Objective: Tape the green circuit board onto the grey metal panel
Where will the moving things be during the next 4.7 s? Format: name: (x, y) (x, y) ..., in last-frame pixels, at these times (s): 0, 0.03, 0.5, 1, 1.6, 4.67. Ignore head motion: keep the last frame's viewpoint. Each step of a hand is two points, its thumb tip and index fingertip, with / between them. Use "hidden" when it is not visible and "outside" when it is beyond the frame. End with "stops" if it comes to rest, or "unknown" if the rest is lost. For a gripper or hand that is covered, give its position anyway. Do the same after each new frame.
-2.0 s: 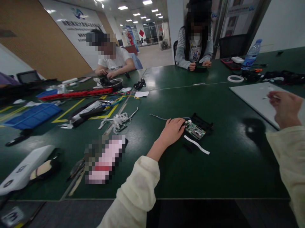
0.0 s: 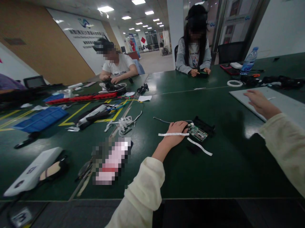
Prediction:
white tape strip: (271, 98) (268, 99) hidden hidden (172, 130) (178, 129)

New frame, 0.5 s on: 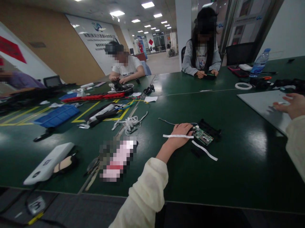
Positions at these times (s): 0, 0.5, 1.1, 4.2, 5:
white tape strip: hidden hidden (177, 131) (183, 130) (183, 130)

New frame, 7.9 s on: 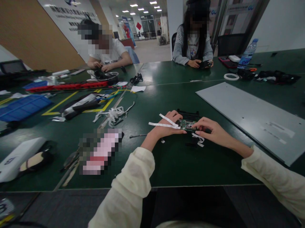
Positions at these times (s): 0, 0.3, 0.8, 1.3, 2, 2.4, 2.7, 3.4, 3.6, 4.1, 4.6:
green circuit board on black bracket: (188, 124) (187, 120) (188, 120) (186, 123) (186, 124) (187, 124) (187, 125) (184, 115) (184, 114) (206, 116) (203, 115)
grey metal panel: (253, 115) (253, 115) (253, 115) (253, 115) (253, 115) (253, 115) (252, 115) (239, 119) (226, 122) (223, 126) (221, 125)
white tape strip: (200, 138) (200, 134) (200, 135) (200, 136) (210, 134) (236, 107) hidden hidden hidden hidden hidden
white tape strip: (163, 125) (163, 124) (162, 124) (162, 125) (162, 125) (162, 125) (163, 125) (156, 122) (156, 121) (182, 112) (169, 107)
white tape strip: (169, 120) (167, 118) (166, 118) (167, 119) (167, 119) (167, 119) (168, 120) (160, 116) (160, 114) (188, 109) (170, 104)
left hand: (185, 133)/(184, 120) (185, 130)/(183, 117) (185, 129)/(183, 116) (184, 131)/(182, 118) (183, 132)/(182, 118) (184, 132)/(182, 118) (184, 132)/(182, 119) (182, 125)/(179, 111) (182, 123)/(179, 109) (202, 122)/(204, 112) (182, 107)/(179, 102)
right hand: (197, 134)/(193, 130) (201, 129)/(193, 126) (201, 130)/(197, 129) (203, 129)/(200, 132) (210, 122)/(206, 125) (232, 105)/(231, 105) (244, 107)/(242, 106) (215, 118)/(213, 113) (201, 127)/(199, 121) (250, 122)/(241, 117) (253, 130)/(247, 122)

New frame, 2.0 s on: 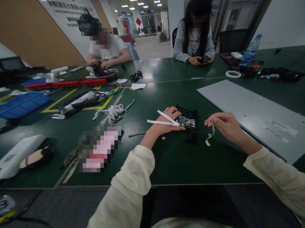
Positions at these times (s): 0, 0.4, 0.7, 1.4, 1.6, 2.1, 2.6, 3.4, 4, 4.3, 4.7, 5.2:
green circuit board on black bracket: (187, 122) (187, 122) (188, 123) (185, 113) (185, 111) (207, 113) (204, 113) (204, 113) (190, 121) (189, 109) stops
grey metal panel: (254, 112) (254, 112) (254, 113) (241, 117) (228, 120) (225, 124) (223, 123) (201, 125) (193, 124) stops
white tape strip: (212, 132) (238, 104) hidden hidden hidden hidden hidden hidden hidden (207, 106) (206, 113) (202, 119)
white tape strip: (162, 123) (162, 123) (163, 123) (156, 120) (156, 119) (183, 110) (169, 105) (144, 143) (162, 127) (166, 126) (175, 127) (175, 138)
white tape strip: (167, 117) (168, 117) (168, 117) (160, 114) (160, 112) (189, 107) (171, 101) (146, 133) (166, 122) (170, 118) (176, 119) (177, 135)
left hand: (184, 130)/(183, 116) (185, 130)/(183, 116) (185, 130)/(183, 116) (183, 123)/(179, 108) (182, 121)/(180, 106) (203, 120)/(205, 109) (183, 105)/(179, 99) (162, 133)/(153, 124) (178, 133)/(180, 116) (188, 121)/(186, 112) (204, 125)/(195, 124) (194, 125)/(199, 120)
right hand: (211, 120)/(208, 123) (234, 103)/(232, 103) (246, 105)/(244, 104) (216, 116)/(214, 111) (201, 125)/(200, 119) (252, 120)/(243, 116) (255, 128)/(249, 121) (222, 107)/(220, 105) (223, 88)/(219, 87) (203, 100)/(200, 95) (205, 107)/(205, 100) (207, 113)/(210, 108)

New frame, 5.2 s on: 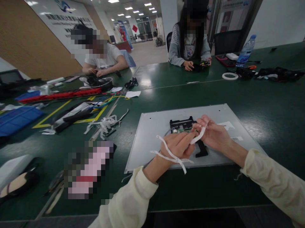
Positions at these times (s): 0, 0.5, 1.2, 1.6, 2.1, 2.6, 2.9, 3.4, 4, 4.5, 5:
white tape strip: (200, 134) (200, 133) (195, 135) (194, 137) (193, 134) (191, 140) (187, 137) (185, 128) (186, 130) (189, 127) (188, 131)
white tape strip: (171, 159) (171, 160) (170, 158) (171, 158) (168, 156) (168, 158) (166, 154) (163, 155) (166, 151) stops
white tape strip: (173, 154) (172, 156) (172, 152) (173, 153) (171, 151) (171, 153) (167, 148) (163, 151) (166, 143) stops
left hand: (192, 141)/(196, 136) (193, 141)/(198, 135) (195, 140)/(194, 136) (195, 139)/(194, 136) (192, 136)/(190, 136) (194, 138)/(193, 133) (191, 135)/(189, 131) (184, 132)/(183, 128) (188, 133)/(187, 129) (187, 134)/(189, 132) (186, 134)/(188, 132)
right hand: (205, 128)/(208, 122) (206, 127)/(211, 126) (196, 133)/(196, 129) (195, 133)/(195, 130) (193, 133)/(191, 131) (193, 135)/(189, 129) (192, 138)/(187, 129) (191, 129)/(189, 126) (190, 133)/(188, 130) (190, 131)/(188, 123) (189, 130)/(188, 131)

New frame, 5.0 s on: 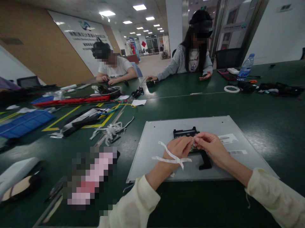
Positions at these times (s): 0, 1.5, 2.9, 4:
white tape strip: (170, 161) (110, 139) (171, 151) (173, 148)
white tape strip: (172, 154) (105, 133) (177, 141) (170, 135)
left hand: (191, 143)/(193, 142) (114, 127)/(115, 125) (189, 142)/(187, 142) (178, 134)/(180, 133)
right hand: (195, 140)/(194, 140) (196, 138)/(191, 135) (189, 150)/(186, 143) (191, 146)/(190, 144)

